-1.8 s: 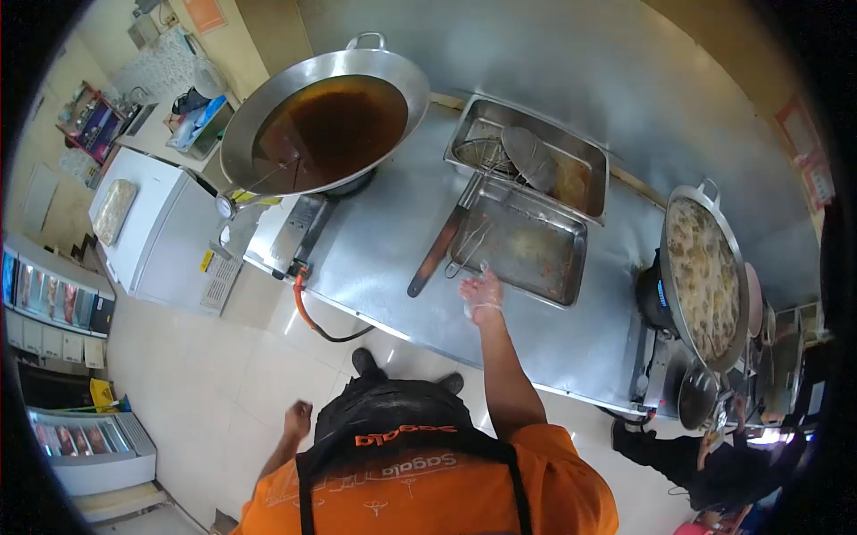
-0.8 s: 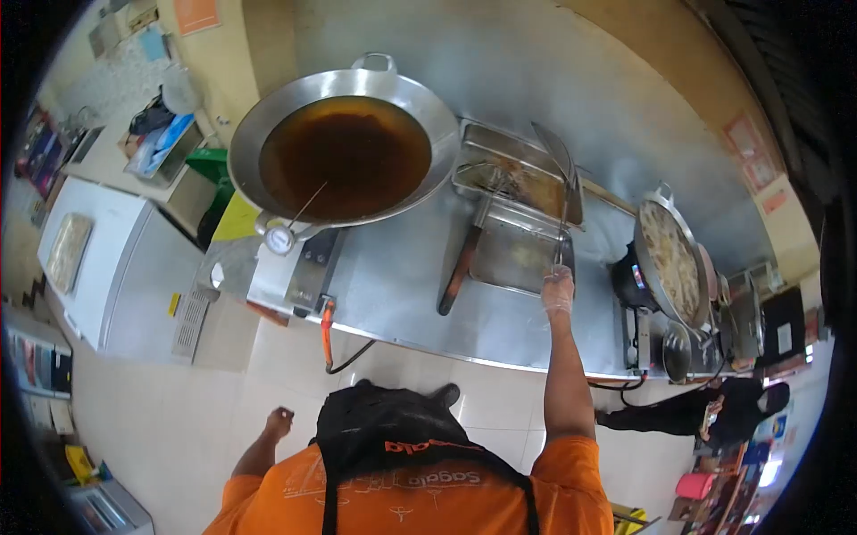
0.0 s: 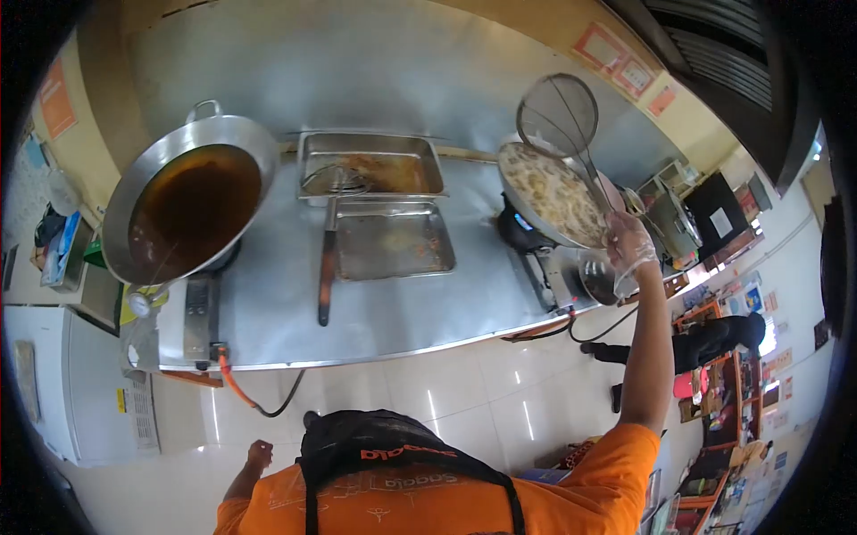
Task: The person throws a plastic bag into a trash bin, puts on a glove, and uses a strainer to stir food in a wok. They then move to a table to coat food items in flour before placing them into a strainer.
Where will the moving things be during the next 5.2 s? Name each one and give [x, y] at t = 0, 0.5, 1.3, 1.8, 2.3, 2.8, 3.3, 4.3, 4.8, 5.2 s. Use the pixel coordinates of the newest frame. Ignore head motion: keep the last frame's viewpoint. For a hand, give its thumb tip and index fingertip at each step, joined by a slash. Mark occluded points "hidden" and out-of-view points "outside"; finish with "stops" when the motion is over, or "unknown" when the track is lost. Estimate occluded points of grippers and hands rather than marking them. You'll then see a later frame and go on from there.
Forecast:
round wire mesh strainer with long handle: [558, 118] [610, 186] [586, 180] [597, 175] [601, 180] [546, 192] [541, 182] [614, 177] [611, 195] [608, 191]
left hand: [272, 445]/[270, 445] [360, 406]/[359, 407] [382, 391]/[379, 392] [421, 446]/[420, 434] [401, 411]/[401, 414] [349, 448]/[353, 449] [363, 456]/[365, 456] [432, 410]/[431, 412] [418, 404]/[420, 403] [397, 393]/[397, 389]
right hand: [612, 217]/[607, 220] [632, 255]/[639, 252] [624, 247]/[622, 244] [657, 225]/[654, 222] [699, 226]/[695, 225] [636, 208]/[640, 204] [602, 196]/[604, 192] [660, 240]/[658, 236] [646, 249]/[642, 248] [644, 247]/[642, 246]

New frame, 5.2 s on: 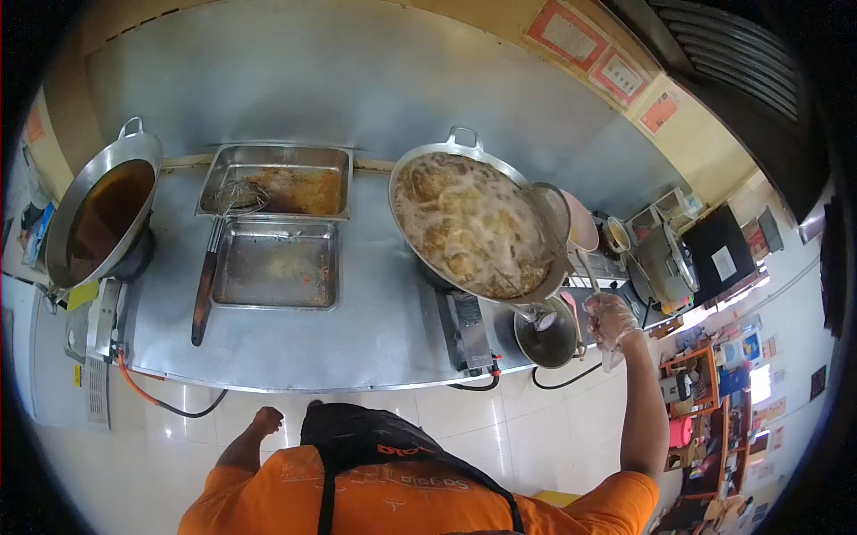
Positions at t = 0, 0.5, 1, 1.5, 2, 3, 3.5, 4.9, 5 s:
round wire mesh strainer with long handle: [548, 221] [549, 230] [562, 239] [575, 240] [571, 231] [550, 197] [513, 218] [449, 183] [462, 186]
left hand: [281, 423]/[283, 420] [296, 427]/[299, 427] [343, 459]/[345, 457] [344, 457]/[346, 456] [303, 438]/[304, 433] [314, 441]/[317, 429] [326, 459]/[333, 457] [264, 434]/[270, 433] [268, 434]/[274, 434]
right hand: [591, 309]/[588, 306] [600, 306]/[596, 307] [609, 295]/[605, 298] [632, 311]/[627, 308] [625, 315]/[618, 312] [648, 301]/[642, 286] [685, 274]/[671, 266] [557, 209]/[560, 204] [574, 217]/[576, 214]

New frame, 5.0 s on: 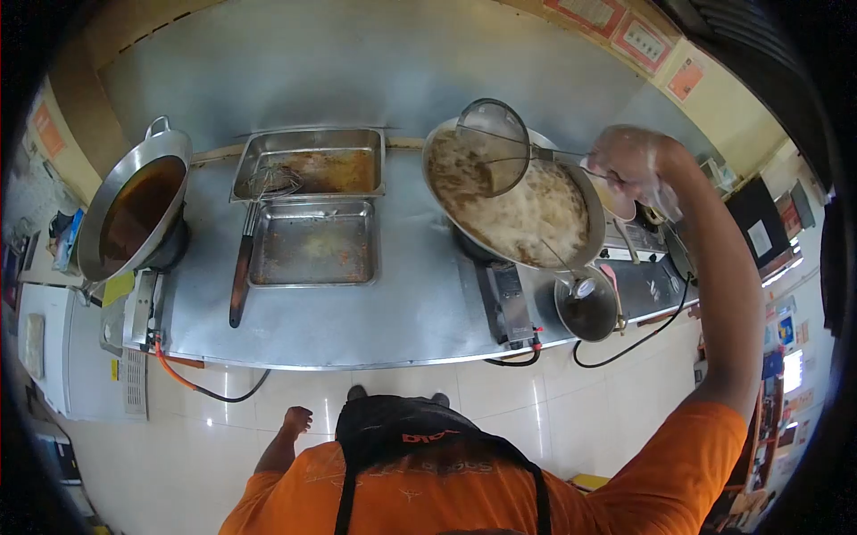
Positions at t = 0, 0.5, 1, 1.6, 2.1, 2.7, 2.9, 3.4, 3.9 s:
round wire mesh strainer with long handle: [493, 148] [592, 149] [601, 184] [594, 188] [592, 186] [610, 193] [609, 190] [574, 167] [462, 160]
left hand: [306, 414]/[313, 413] [360, 426]/[363, 426] [381, 440]/[386, 438] [370, 425]/[375, 424] [365, 414]/[370, 415] [375, 436]/[381, 436] [359, 425]/[366, 424] [295, 418]/[302, 412] [294, 410]/[299, 405]
right hand: [607, 174]/[609, 172] [673, 240]/[667, 228] [661, 254]/[655, 254] [659, 260]/[652, 259] [648, 257]/[640, 254] [678, 264]/[672, 263] [672, 269]/[667, 268] [663, 285]/[660, 272] [655, 228]/[637, 223]

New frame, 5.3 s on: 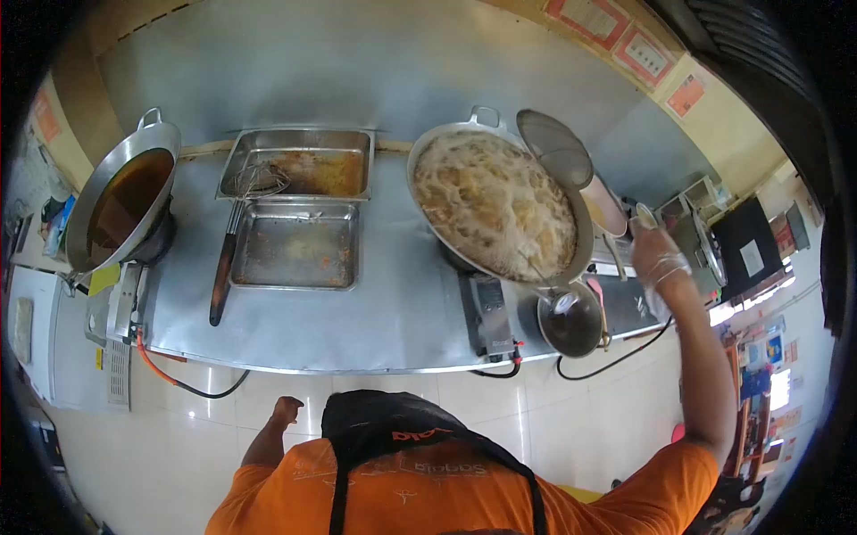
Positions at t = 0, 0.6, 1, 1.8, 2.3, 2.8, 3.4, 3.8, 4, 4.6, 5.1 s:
round wire mesh strainer with long handle: [556, 150] [528, 165] [508, 159] [505, 143] [450, 163] [485, 157] [501, 152] [539, 135] [538, 133] [545, 170] [511, 163]
left hand: [294, 410]/[302, 406] [348, 439]/[355, 431] [339, 434]/[349, 430] [267, 401]/[277, 395] [273, 405]/[279, 400] [278, 436]/[285, 420] [292, 421]/[297, 414] [319, 436]/[323, 435] [316, 450]/[320, 447] [267, 468]/[271, 468] [231, 499]/[233, 500]
right hand: [639, 237]/[637, 234] [607, 274]/[604, 268] [595, 265]/[596, 261] [639, 240]/[625, 224] [543, 184]/[533, 180] [513, 150]/[522, 149] [600, 215]/[598, 215] [644, 273]/[642, 263] [640, 273]/[633, 266] [603, 287]/[600, 293] [505, 292]/[506, 300]

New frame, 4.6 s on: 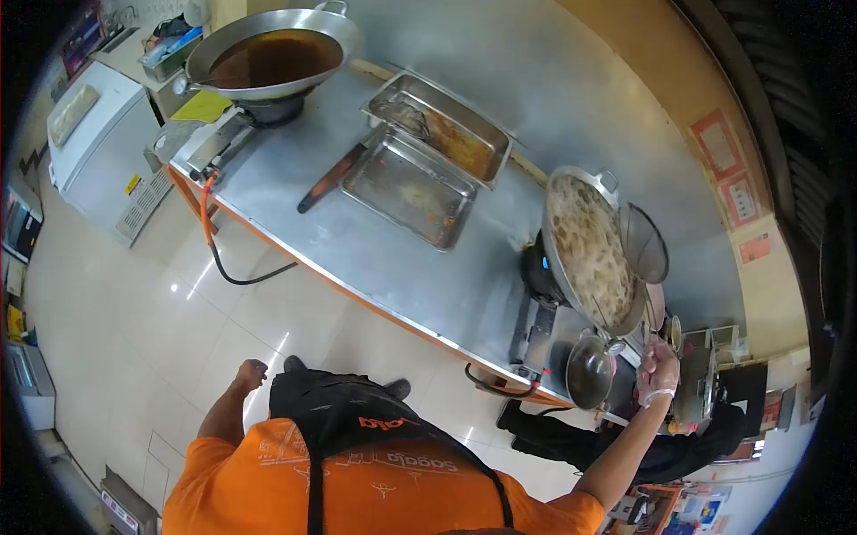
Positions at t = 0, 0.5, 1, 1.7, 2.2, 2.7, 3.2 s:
round wire mesh strainer with long handle: [643, 245] [625, 221] [600, 143] [436, 130] [448, 140] stops
left hand: [263, 368]/[266, 371] [198, 379]/[200, 380] [203, 385]/[208, 383] [212, 388]/[217, 389] [212, 353]/[217, 355] [263, 361]/[268, 359] [272, 396]/[277, 395]
right hand: [658, 339]/[655, 342] [608, 305]/[609, 310] [541, 207]/[542, 207] [415, 231]/[428, 221] [479, 361]/[474, 366] [531, 378]/[520, 377] [515, 375]/[516, 377]

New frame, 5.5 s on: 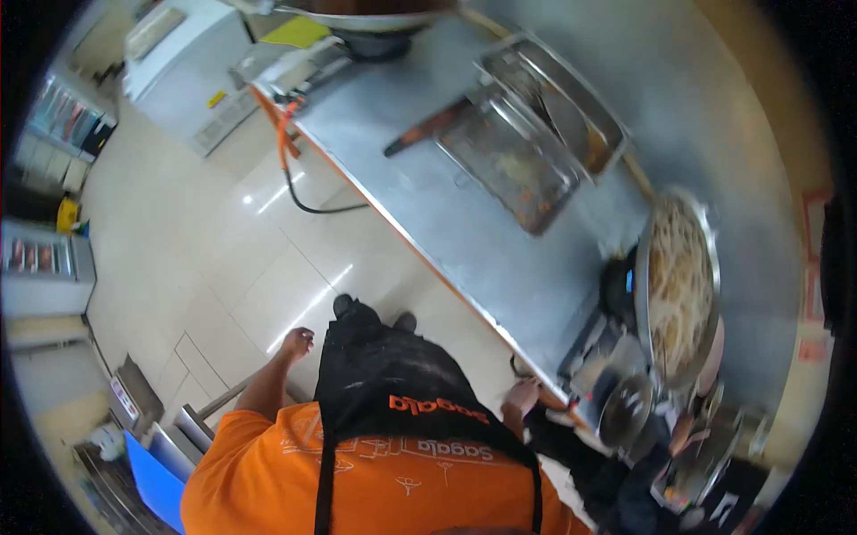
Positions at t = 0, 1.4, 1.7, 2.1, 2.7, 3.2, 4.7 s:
left hand: [309, 336]/[314, 336] [209, 321]/[213, 322] [196, 284]/[201, 286] [188, 258]/[193, 262] [120, 119]/[122, 120] [203, 7]/[207, 4] outside
right hand: [518, 383]/[524, 380] [238, 178]/[241, 181] [229, 160]/[231, 162] [217, 121]/[221, 122] [190, 58]/[193, 60] [229, 6]/[230, 9] [177, 72]/[181, 78]

